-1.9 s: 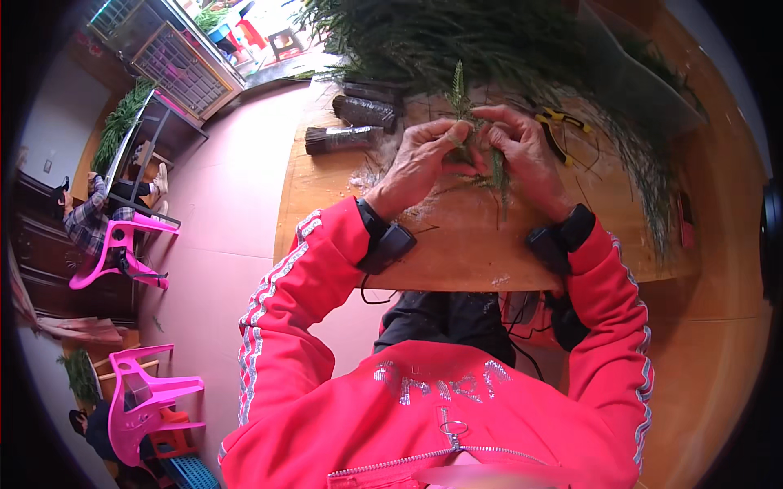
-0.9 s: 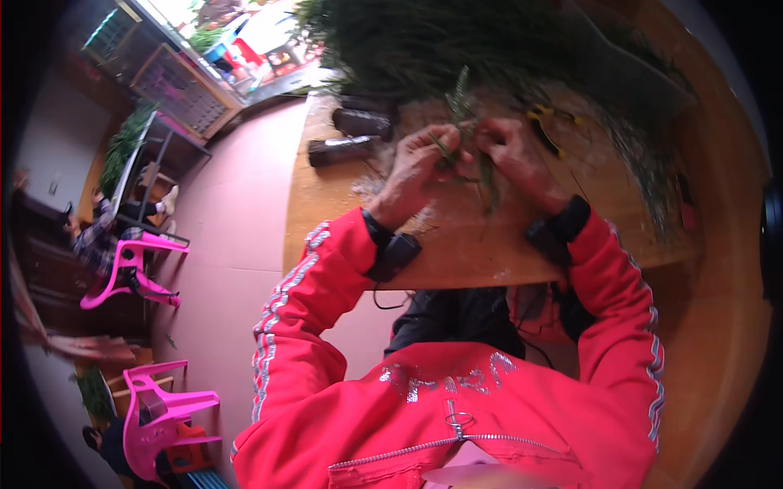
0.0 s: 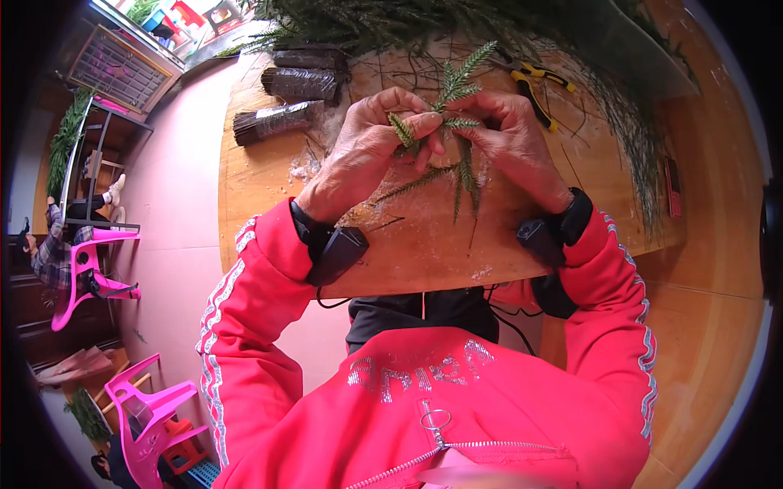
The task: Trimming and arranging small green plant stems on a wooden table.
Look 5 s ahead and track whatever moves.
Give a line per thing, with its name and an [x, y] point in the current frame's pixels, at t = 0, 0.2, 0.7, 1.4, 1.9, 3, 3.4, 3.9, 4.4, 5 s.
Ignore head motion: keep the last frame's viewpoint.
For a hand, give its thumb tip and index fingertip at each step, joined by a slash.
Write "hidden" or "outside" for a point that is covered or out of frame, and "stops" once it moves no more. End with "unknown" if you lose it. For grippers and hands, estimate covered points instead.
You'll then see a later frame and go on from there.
left hand: [435, 117]/[432, 120] [431, 114]/[431, 107] [428, 108]/[428, 107] [426, 118]/[423, 113] [421, 115]/[424, 110] [418, 107]/[423, 104] [422, 108]/[428, 107] [430, 111]/[430, 116] [417, 112]/[421, 117] [418, 116]/[420, 117]
right hand: [452, 127]/[440, 109] [456, 127]/[444, 112] [454, 125]/[445, 102] [449, 122]/[436, 92] [450, 123]/[438, 93] [450, 122]/[440, 94] [451, 117]/[441, 87] [455, 115]/[438, 89] [464, 111]/[442, 97] [443, 118]/[433, 124]

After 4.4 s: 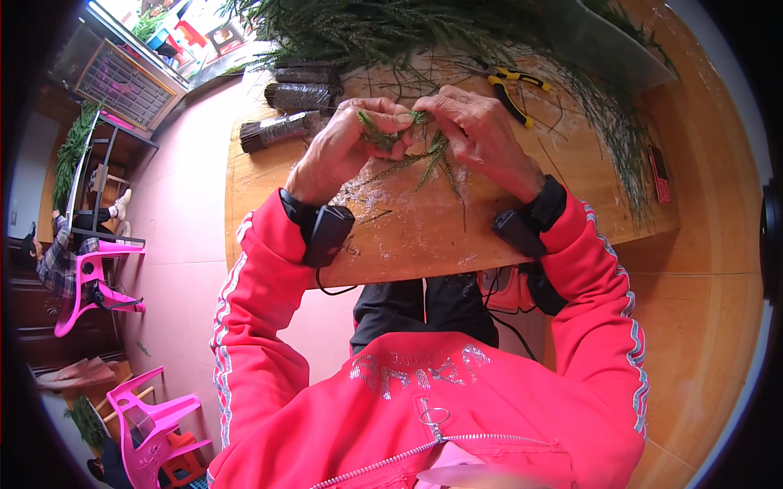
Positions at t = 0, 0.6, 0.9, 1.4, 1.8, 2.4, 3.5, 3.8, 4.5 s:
left hand: [401, 116]/[405, 120] [402, 119]/[404, 120] [396, 120]/[402, 119] [401, 116]/[408, 115] [401, 112]/[408, 111] [395, 127]/[411, 129] [408, 124]/[414, 128] [416, 123]/[419, 127] [404, 109]/[411, 117]
right hand: [443, 114]/[422, 102] [425, 120]/[416, 126] [424, 121]/[413, 128] [429, 124]/[420, 123] [438, 124]/[428, 111] [445, 135]/[428, 122] [440, 125]/[441, 122] [437, 117]/[436, 124] [440, 114]/[435, 92]

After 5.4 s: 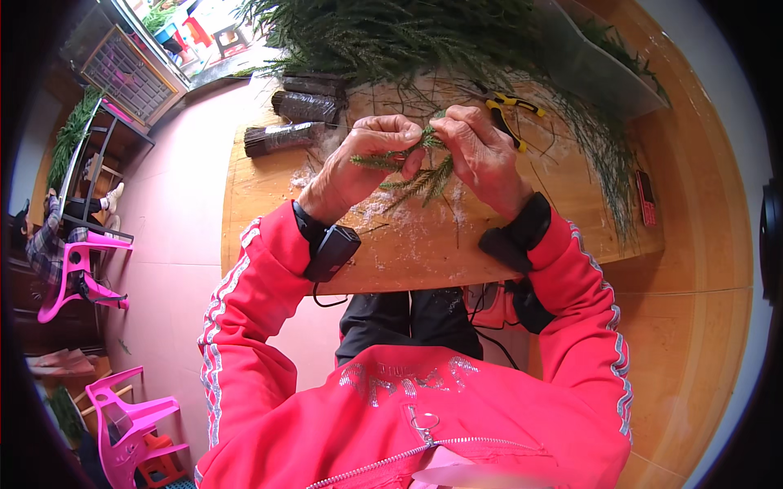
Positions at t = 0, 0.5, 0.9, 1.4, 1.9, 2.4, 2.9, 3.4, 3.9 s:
small green pine sprig: [429, 141] [415, 155] [412, 146] [415, 147] [420, 149] [431, 159] [428, 140] [420, 122] [432, 127]
left hand: [414, 129]/[417, 144] [405, 138]/[403, 147] [393, 139]/[395, 141] [390, 138]/[399, 136] [394, 140]/[403, 142] [403, 150]/[420, 151] [412, 138]/[421, 139] [401, 127]/[409, 131] [412, 126]/[424, 135]
right hand: [443, 133]/[435, 122] [425, 147]/[419, 158] [425, 149]/[415, 130] [435, 140]/[425, 127] [441, 150]/[425, 134] [446, 154]/[437, 137] [436, 141]/[430, 133] [439, 128]/[442, 105] [449, 124]/[442, 106]

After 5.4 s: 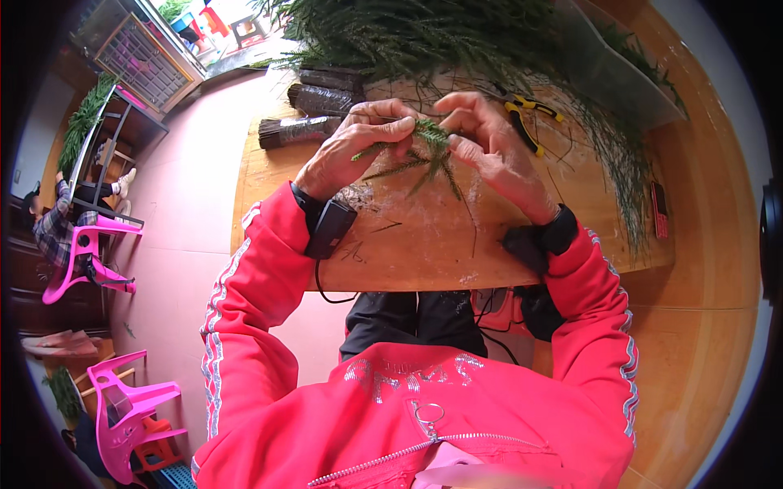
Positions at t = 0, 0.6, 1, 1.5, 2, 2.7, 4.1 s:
small green pine sprig: [428, 133] [431, 125] [433, 128] [437, 141] [441, 152] [444, 141] [441, 129]
left hand: [412, 124]/[418, 129] [411, 117]/[421, 118] [408, 116]/[418, 120] [418, 136]/[427, 138] [419, 144]/[432, 145] [422, 145]/[431, 142] [423, 119]/[431, 118]
right hand: [448, 142]/[439, 130] [461, 133]/[447, 118] [453, 132]/[447, 116] [467, 141]/[457, 129] [473, 148]/[462, 135] [459, 132]/[459, 140] [469, 115]/[460, 126]

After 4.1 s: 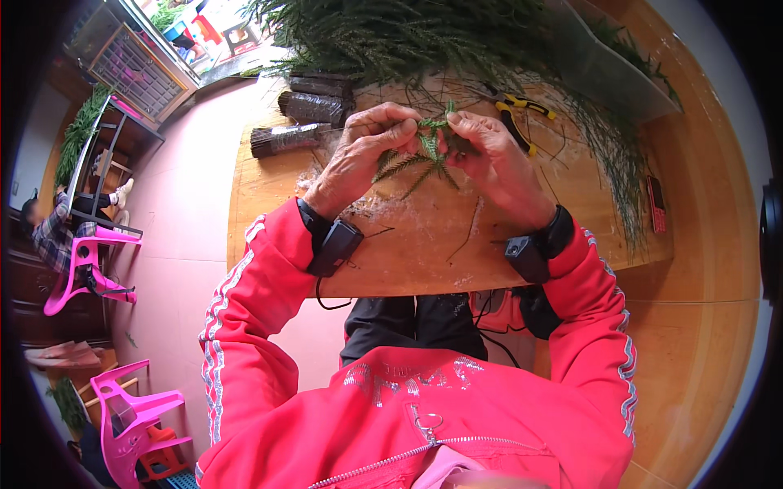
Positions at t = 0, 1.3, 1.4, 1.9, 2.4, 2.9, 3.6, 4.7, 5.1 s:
small green pine sprig: [431, 133] [432, 118] [432, 118] [437, 121] [436, 119] [440, 130] [436, 132] [432, 128] [426, 127]
left hand: [411, 124]/[420, 123] [402, 112]/[414, 120] [403, 112]/[415, 120] [419, 117]/[427, 122] [409, 114]/[424, 123] [424, 126]/[433, 135] [423, 133]/[428, 129] [416, 112]/[422, 115] [410, 109]/[415, 113]
right hand: [458, 118]/[449, 130] [467, 106]/[466, 89] [462, 109]/[462, 90] [459, 129]/[451, 100] [462, 121]/[459, 93] [465, 122]/[453, 103] [457, 134]/[448, 114] [453, 128]/[455, 120] [441, 127]/[450, 126]

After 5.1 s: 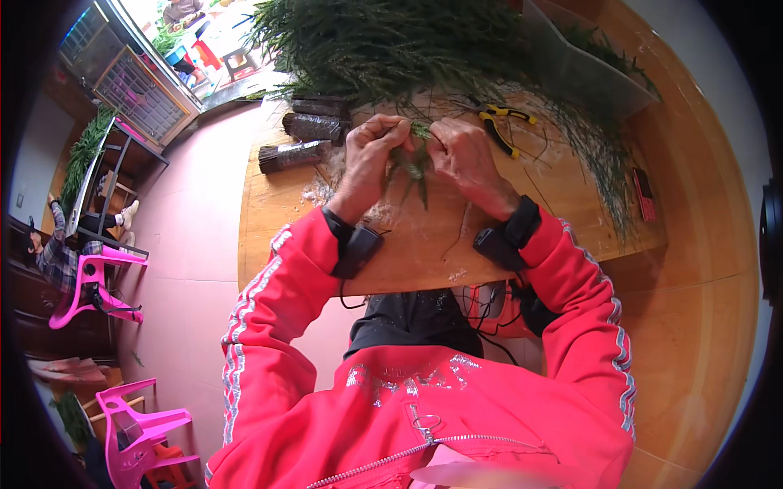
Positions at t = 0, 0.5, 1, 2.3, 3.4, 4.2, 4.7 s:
small green pine sprig: [418, 139] [408, 145] [401, 142] [412, 122] [399, 120] [407, 120] [423, 135]
yellow and black pliers: [497, 120] [497, 120] [497, 120] [497, 120] [504, 122] [473, 129] [463, 130]
left hand: [403, 123]/[408, 128] [388, 116]/[415, 121] [376, 103]/[412, 111] [406, 133]/[418, 140] [383, 121]/[400, 126] [392, 129]/[415, 135] [400, 133]/[420, 147]
right hand: [431, 139]/[440, 137] [453, 111]/[457, 126] [423, 150]/[427, 162] [442, 133]/[447, 125] [519, 131]/[509, 103] [486, 152]/[474, 124] [474, 150]/[466, 134]

